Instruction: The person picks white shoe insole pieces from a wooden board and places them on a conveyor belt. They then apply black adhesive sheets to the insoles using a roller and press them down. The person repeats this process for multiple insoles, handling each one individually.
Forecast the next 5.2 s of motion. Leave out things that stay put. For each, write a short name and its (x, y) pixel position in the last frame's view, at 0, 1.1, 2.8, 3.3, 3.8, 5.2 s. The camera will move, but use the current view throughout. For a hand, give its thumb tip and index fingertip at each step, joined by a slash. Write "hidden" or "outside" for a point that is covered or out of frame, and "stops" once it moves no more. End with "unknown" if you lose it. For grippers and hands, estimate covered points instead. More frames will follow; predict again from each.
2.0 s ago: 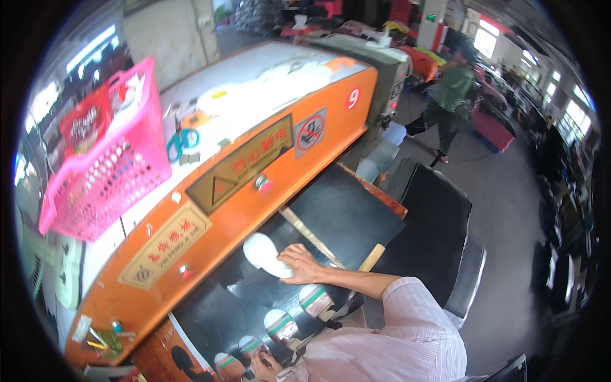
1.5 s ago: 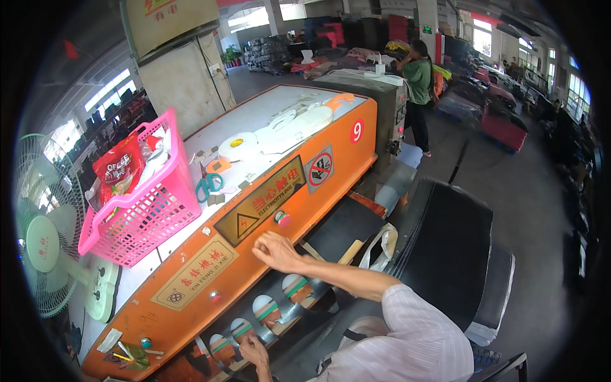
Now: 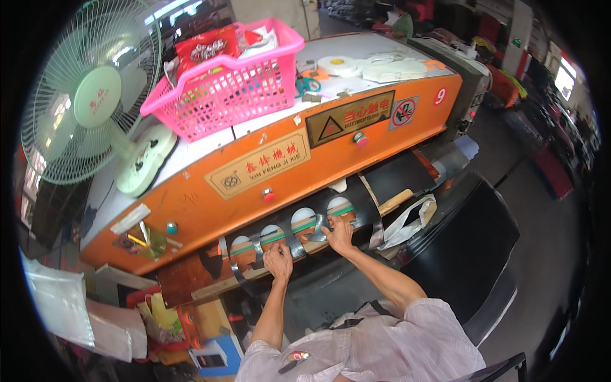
white insole-shaped cutting die: (338, 185) (384, 217) (410, 221) stops
large black material sheet: (296, 227) (315, 251) (324, 258) (319, 254) (323, 249) (317, 252)
bunch of black cut insole pieces: hidden (359, 250) (256, 219) (334, 296) (306, 253) (326, 301)
sliding wooden table with white cutting board: (221, 256) (235, 278) stops
left hand: (283, 246)/(281, 249) (352, 267)/(337, 252) (287, 226)/(291, 218) (320, 298)/(335, 275) (310, 257)/(316, 253) (307, 304)/(321, 291)
right hand: (322, 229)/(328, 220) (392, 242)/(394, 233) (399, 283)/(404, 280) (344, 301)/(344, 300) (365, 298)/(365, 300) (339, 300)/(340, 305)

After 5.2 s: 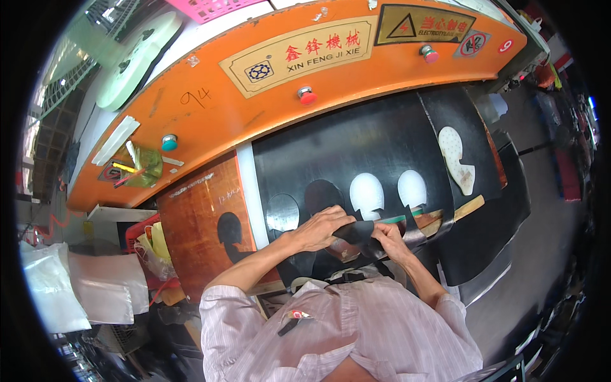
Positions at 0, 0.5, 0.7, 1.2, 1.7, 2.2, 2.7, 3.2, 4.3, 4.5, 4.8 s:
large black material sheet: (348, 172) (358, 173) (354, 177) (350, 167) (355, 165) (360, 160) (355, 162) stops
bunch of black cut insole pieces: (353, 232) (256, 139) (229, 146) (300, 257) (302, 256) (227, 175) (279, 195) (256, 204) (235, 246) stops
left hand: (334, 235)/(352, 221) (264, 154)/(272, 145) (253, 166)/(255, 153) (288, 254)/(300, 237) (287, 260)/(300, 236) (225, 172)/(231, 169) (281, 205)/(284, 195) (256, 198)/(268, 192) (268, 266)/(236, 258) (266, 257)/(232, 252) (267, 257)/(233, 252)
right hand: (367, 232)/(368, 238) (367, 231)/(369, 232) (343, 247)/(343, 242) (312, 259)/(312, 246) (310, 248)/(306, 243) (317, 244)/(316, 239) (263, 207)/(277, 157) (276, 216)/(268, 199) (250, 233)/(231, 215) (247, 243)/(225, 219) (249, 247)/(230, 220)

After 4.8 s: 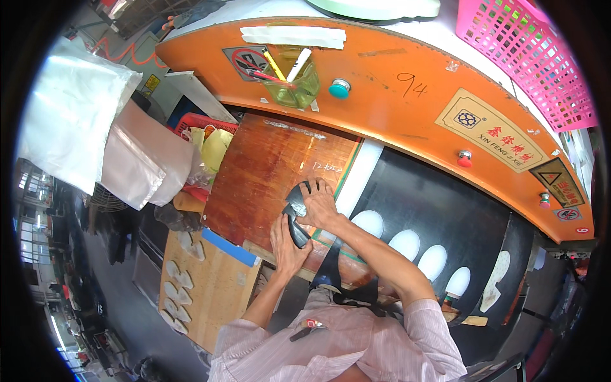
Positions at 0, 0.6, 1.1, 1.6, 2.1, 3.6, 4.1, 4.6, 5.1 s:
white insole-shaped cutting die: (495, 280) (495, 280) (490, 269) (498, 269) (415, 216) hidden hidden (394, 155) (379, 174)
large black material sheet: (434, 224) (434, 224) (437, 228) (436, 229) (425, 236) (443, 194) (454, 195) (443, 209) (436, 227)
bunch of black cut insole pieces: (298, 214) (314, 214) stops
sliding wooden table with white cutting board: (351, 186) (351, 186) (351, 186) (351, 186) (351, 186) (357, 148) (382, 155) (370, 169) (364, 191)
left hand: (309, 242)/(286, 215) (350, 228)/(351, 204) (358, 211)/(360, 188) (343, 211)/(344, 192) (337, 222)/(342, 207) (371, 178)/(368, 173) (378, 169)/(372, 168) (371, 199)/(370, 193) (374, 206)/(359, 180)
right hand: (300, 221)/(303, 186) (410, 231)/(418, 220) (471, 285)/(490, 285) (477, 280)/(489, 276) (400, 248)/(418, 231) (518, 197)/(514, 206) (422, 203)/(428, 197) (415, 231)/(416, 222) (365, 210)/(383, 192)

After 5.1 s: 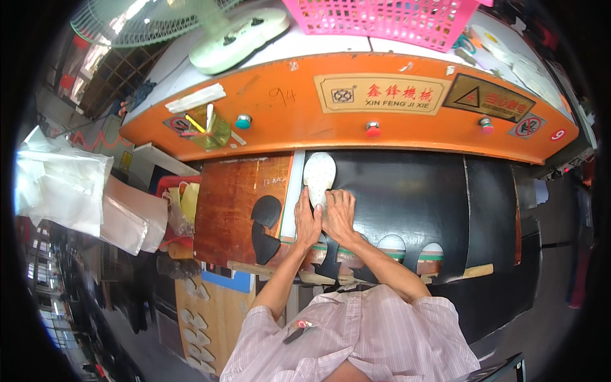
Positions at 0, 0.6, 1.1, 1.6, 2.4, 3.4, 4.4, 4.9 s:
white insole-shaped cutting die: (319, 177) (365, 201) (362, 180) (380, 156) hidden (361, 186) (404, 196) (400, 169)
large black material sheet: (387, 205) (387, 205) (387, 205) (389, 182) (407, 177) (396, 207) (396, 207) (380, 181)
sliding wooden table with white cutting board: (291, 196) (291, 196) (291, 196) (292, 168) (288, 161) (292, 200) (292, 200) (287, 174)
left hand: (320, 205)/(303, 188) (330, 231)/(318, 213) (322, 250)/(319, 241) (317, 203)/(314, 202) (305, 176)/(302, 174) (359, 207)/(343, 186) (347, 240)/(347, 227) (355, 215)/(353, 212)
right hand: (317, 212)/(328, 191) (366, 234)/(371, 211) (361, 214)/(367, 197) (457, 125)/(459, 131) (373, 188)/(372, 179) (356, 219)/(367, 201) (398, 228)/(405, 212) (435, 153)/(439, 153)

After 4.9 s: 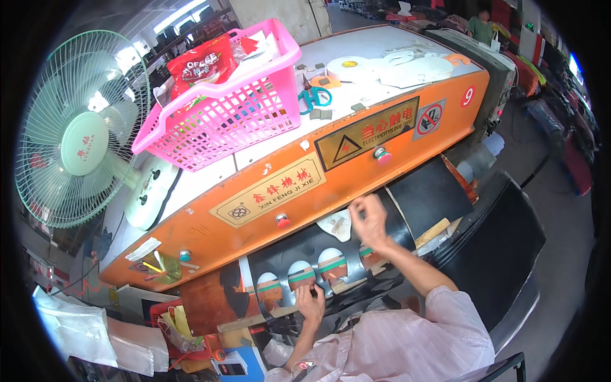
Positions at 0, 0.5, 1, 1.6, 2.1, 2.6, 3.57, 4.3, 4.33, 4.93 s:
white insole-shaped cutting die: (336, 224) (336, 224) (336, 224) (336, 224) (342, 270) (378, 245) (441, 237) stops
large black material sheet: (320, 250) (335, 229) (346, 221) (347, 254) (388, 257) (388, 257) (388, 257) (392, 258) (394, 258) (393, 264)
left hand: (316, 286)/(313, 285) (294, 257)/(293, 255) (292, 252)/(291, 255) (323, 292)/(315, 283) (345, 276)/(326, 264) (355, 261)/(340, 251) (367, 260)/(361, 256) (364, 264)/(367, 268) (364, 263)/(367, 268) (321, 299)/(332, 281)
right hand: (351, 205)/(355, 203) (356, 227)/(358, 226) (337, 237)/(342, 234) (354, 264)/(363, 246) (346, 296)/(346, 286) (379, 268)/(380, 249) (369, 308)/(364, 289) (369, 293)/(368, 282) (369, 291)/(369, 280) (356, 307)/(357, 300)

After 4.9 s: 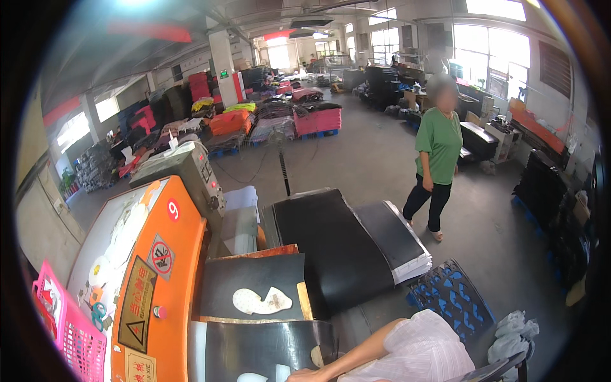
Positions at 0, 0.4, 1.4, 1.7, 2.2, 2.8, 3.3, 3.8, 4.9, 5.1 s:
large black material sheet: (263, 350) (267, 351) outside outside outside outside outside outside (220, 227) (206, 337)
right hand: outside outside outside outside outside outside outside (297, 326)/(295, 304) (227, 206)/(224, 193) outside/(243, 380)

